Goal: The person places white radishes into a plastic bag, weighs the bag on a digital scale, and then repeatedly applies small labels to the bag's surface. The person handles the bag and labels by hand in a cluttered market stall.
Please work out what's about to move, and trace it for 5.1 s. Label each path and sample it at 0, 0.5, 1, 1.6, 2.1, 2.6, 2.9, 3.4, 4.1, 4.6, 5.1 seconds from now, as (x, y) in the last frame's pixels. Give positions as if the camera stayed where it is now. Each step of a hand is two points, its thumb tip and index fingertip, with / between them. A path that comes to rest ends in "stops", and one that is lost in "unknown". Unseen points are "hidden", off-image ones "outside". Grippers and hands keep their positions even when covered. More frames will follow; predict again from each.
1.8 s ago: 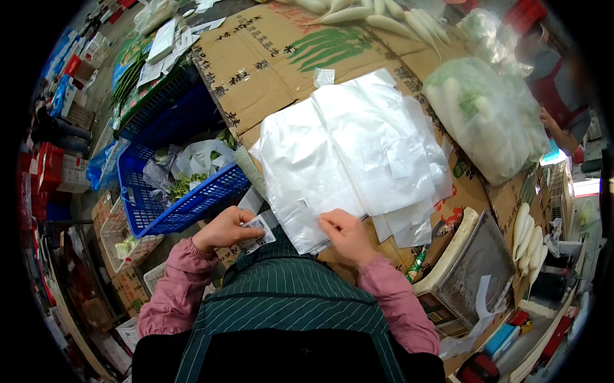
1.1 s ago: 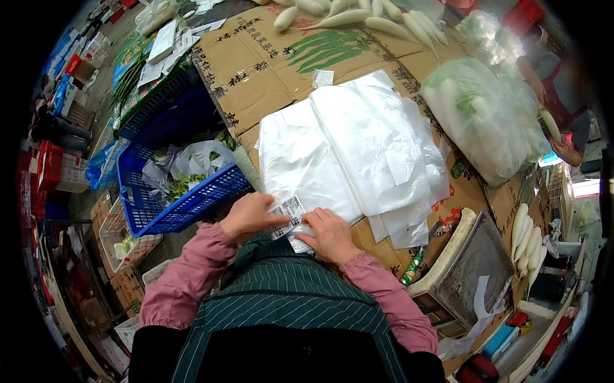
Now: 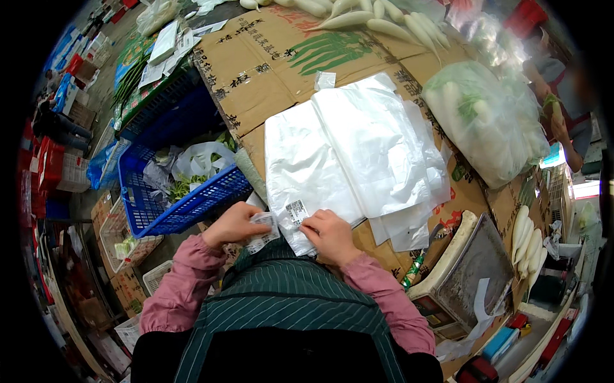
strip of printed labels: (262, 233) (293, 225) (256, 232) (289, 221) (260, 231) (284, 219) (253, 232) (294, 219) (203, 237) (286, 219) (254, 232)
left hand: (268, 229)/(265, 226) (296, 217)/(294, 214) (263, 229)/(262, 229) (298, 210)/(283, 206) (262, 229)/(263, 228) (287, 214)/(278, 208) (257, 234)/(258, 232) (296, 213)/(287, 210) (205, 247)/(202, 246) (293, 208)/(279, 207) (258, 231)/(259, 230)
right hand: (304, 231)/(307, 225) (413, 189)/(414, 183) (311, 226)/(311, 222) (304, 233)/(310, 215) (364, 203)/(362, 201) (299, 233)/(303, 222) (303, 229)/(304, 225) (344, 214)/(348, 202) (334, 214)/(333, 214) (311, 225)/(315, 209) (341, 210)/(340, 208)

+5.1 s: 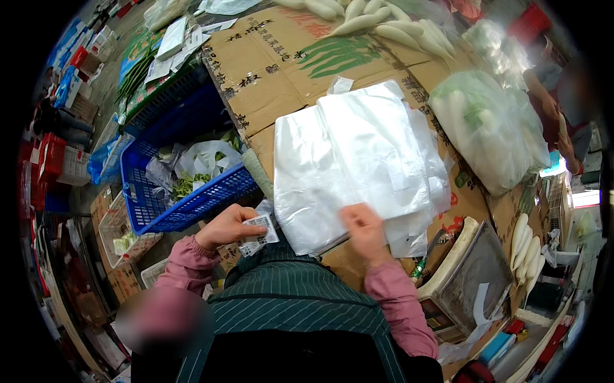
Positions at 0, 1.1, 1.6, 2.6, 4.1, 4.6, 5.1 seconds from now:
strip of printed labels: (260, 233) (271, 237) (266, 235) (271, 238) (289, 219) (262, 238) (288, 221)
left hand: (264, 231)/(265, 230) (276, 232)/(277, 232) (274, 226)/(281, 222) (276, 234)/(278, 234) (300, 213)/(286, 207) (268, 234)/(270, 233) (295, 216)/(280, 209)
right hand: (348, 213)/(347, 211) (390, 197)/(386, 195) (437, 193)/(435, 189) (346, 212)/(343, 212) (303, 234)/(308, 220) (335, 215)/(334, 214) (300, 236)/(306, 224)

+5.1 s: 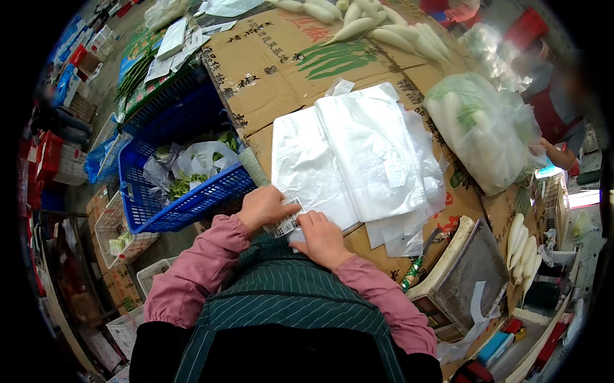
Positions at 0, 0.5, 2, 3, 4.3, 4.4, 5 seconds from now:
strip of printed labels: (285, 220) (260, 232) (283, 220) (290, 222) (281, 219) (256, 230) (289, 220)
left hand: (292, 215)/(277, 208) (264, 228)/(264, 228) (292, 213)/(273, 209) (293, 215)/(287, 212) (278, 220)/(269, 214) (262, 228)/(261, 227) (296, 210)/(283, 206)
right hand: (297, 234)/(303, 223) (364, 204)/(362, 203) (293, 236)/(300, 220) (360, 206)/(365, 197) (296, 229)/(302, 221) (299, 230)/(304, 225) (298, 236)/(308, 218)

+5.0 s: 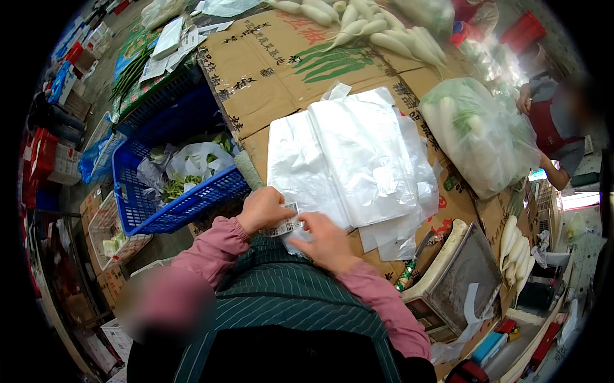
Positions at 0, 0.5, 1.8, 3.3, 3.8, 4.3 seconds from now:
strip of printed labels: (284, 223) (246, 239) (281, 229) (282, 219) (252, 228) (279, 220)
left hand: (290, 214)/(278, 210) (253, 238)/(252, 235) (288, 219)/(280, 218) (288, 214)/(272, 207) (257, 223)/(257, 227) (284, 217)/(271, 210)
right hand: (293, 240)/(303, 222) (324, 221)/(322, 218) (387, 196)/(387, 192) (291, 235)/(297, 221) (357, 208)/(354, 206) (291, 236)/(297, 222)

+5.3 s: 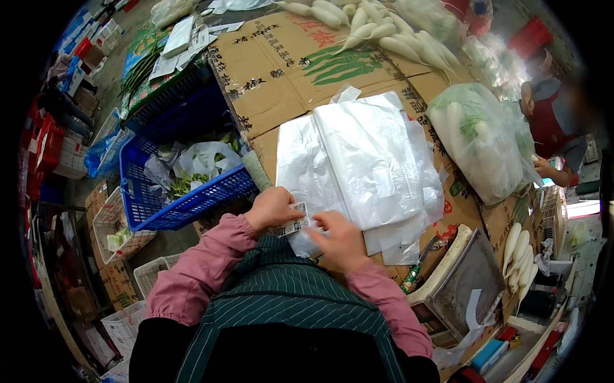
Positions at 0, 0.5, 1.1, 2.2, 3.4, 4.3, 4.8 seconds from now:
strip of printed labels: (293, 221) (250, 235) (291, 260) (253, 239) (250, 236) (284, 231) (255, 232)
thin translucent plastic bag: hidden hidden hidden hidden hidden (312, 183) (302, 172)
left hand: (296, 215)/(285, 211) (256, 237)/(257, 235) (292, 264)/(296, 259) (259, 241)/(264, 237) (258, 236)/(259, 234) (290, 219)/(286, 219) (264, 232)/(262, 228)
right hand: (313, 228)/(322, 216) (320, 225)/(319, 224) (329, 216)/(323, 218) (298, 224)/(300, 221) (301, 226)/(303, 223) (391, 207)/(391, 202) (293, 233)/(298, 225)

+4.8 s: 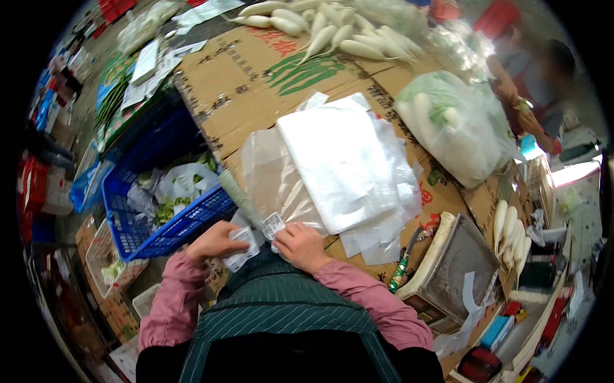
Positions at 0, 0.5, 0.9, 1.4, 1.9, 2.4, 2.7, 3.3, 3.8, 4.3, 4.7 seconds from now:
strip of printed labels: (241, 248) (275, 255) (271, 240) (251, 252) (231, 253) (236, 254) (232, 259) (229, 254) (233, 263) (241, 265) (239, 266)
stack of white plastic bags: (341, 170) (341, 170) (334, 165) (316, 174) (312, 181) (312, 184) (315, 183) (314, 182) (315, 186) (314, 182) (300, 189)
thin translucent plastic bag: (278, 184) (365, 165) hidden hidden hidden hidden hidden hidden hidden hidden hidden
left hand: (249, 247)/(247, 243) (282, 242)/(280, 251) (304, 209)/(311, 203) (283, 223)/(291, 211) (251, 218)/(257, 226) (258, 222)/(261, 221) (255, 233)/(259, 228) (244, 213)/(257, 227) (239, 210)/(255, 226) (257, 220)/(263, 221) (254, 221)/(262, 226)
right hand: (278, 245)/(281, 236) (408, 180)/(412, 176) (371, 172)/(384, 169) (314, 188)/(318, 178) (264, 216)/(267, 190) (393, 192)/(403, 190) (282, 206)/(281, 191) (391, 191)/(401, 190) (289, 216)/(291, 195) (271, 220)/(270, 194) (328, 203)/(334, 176)

